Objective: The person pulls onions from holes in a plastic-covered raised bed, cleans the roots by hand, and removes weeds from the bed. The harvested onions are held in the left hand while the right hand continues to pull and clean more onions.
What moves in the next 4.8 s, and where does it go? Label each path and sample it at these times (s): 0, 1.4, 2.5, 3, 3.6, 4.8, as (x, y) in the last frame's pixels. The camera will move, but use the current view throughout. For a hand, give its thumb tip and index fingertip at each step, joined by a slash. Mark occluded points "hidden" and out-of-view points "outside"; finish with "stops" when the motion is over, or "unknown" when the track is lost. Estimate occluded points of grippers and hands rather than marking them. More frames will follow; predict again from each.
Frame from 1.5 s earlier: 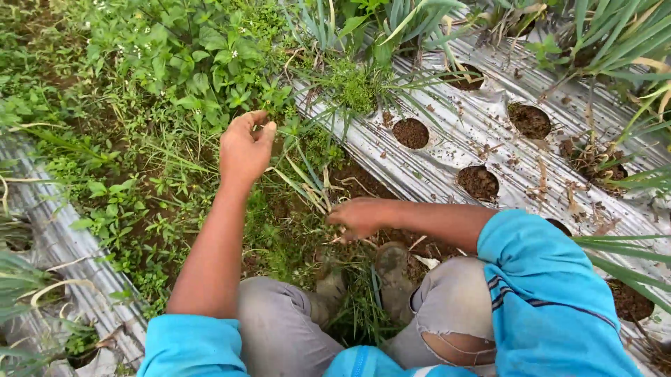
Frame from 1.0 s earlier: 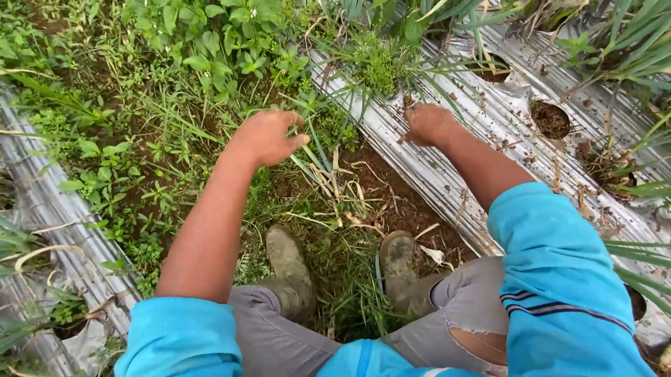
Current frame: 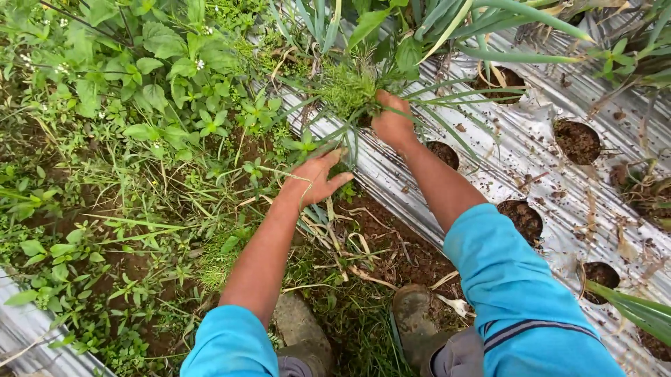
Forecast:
grassy weed clump with soil-covered roots: (351, 90) (335, 100) (321, 109) (328, 114) (400, 64) (376, 62)
left hand: (349, 172)/(344, 151) (358, 183)/(339, 169) (370, 185)/(350, 155) (368, 186)/(348, 163) (376, 190)/(364, 141) (376, 189)/(365, 149)
right hand: (381, 115)/(376, 102) (378, 116)/(362, 79) (360, 123)/(344, 101) (363, 137)/(351, 111) (412, 66)/(400, 68) (382, 77)/(385, 69)

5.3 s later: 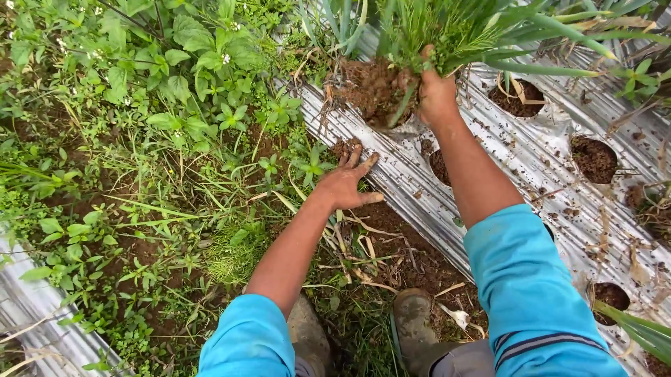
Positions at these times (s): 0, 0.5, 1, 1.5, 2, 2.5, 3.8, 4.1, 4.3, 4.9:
grassy weed clump with soil-covered roots: (409, 58) (395, 67) (394, 77) (247, 286) (230, 325) stops
left hand: (382, 201)/(378, 156) (380, 200)/(377, 156) (342, 195)/(339, 164) (203, 198)/(195, 188) (224, 275)/(213, 234) (223, 313)/(219, 274) (232, 290)/(225, 252) (230, 286)/(224, 249) (234, 281)/(228, 246) (258, 272)/(247, 239)
right hand: (422, 56)/(436, 72) (407, 76)/(413, 62) (399, 71)/(437, 78) (315, 265)/(305, 250) (355, 188)/(339, 170) (356, 224)/(362, 220) (339, 191)/(328, 186) (326, 192)/(334, 192) (329, 200)/(337, 200) (326, 323)/(338, 318)

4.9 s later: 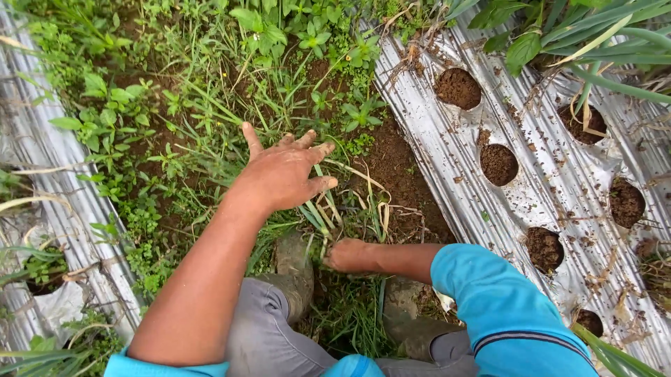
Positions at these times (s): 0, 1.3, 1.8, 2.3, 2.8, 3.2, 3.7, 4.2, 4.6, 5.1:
left hand: (337, 179)/(326, 149) (338, 183)/(328, 145) (343, 192)/(325, 155) (335, 191)/(324, 156) (343, 182)/(332, 149) stops
right hand: (332, 264)/(343, 264) (392, 197)/(390, 179) (407, 209)/(396, 205) (385, 167)/(391, 157) (369, 113)/(368, 109) (360, 144)/(358, 144) (370, 130)/(364, 121) (363, 121)/(368, 121) (370, 179)/(366, 159) (359, 160)/(362, 165)

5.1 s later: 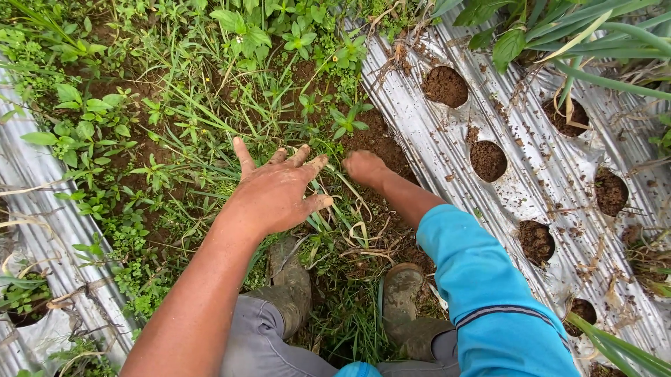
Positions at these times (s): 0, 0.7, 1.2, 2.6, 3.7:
left hand: (334, 197)/(323, 160) (312, 197)/(302, 164) (263, 226)/(241, 169) outside/(199, 359) outside
right hand: (348, 169)/(352, 173) (326, 201)/(336, 183) (350, 202)/(349, 174) (288, 225)/(244, 235) (262, 228)/(254, 184)

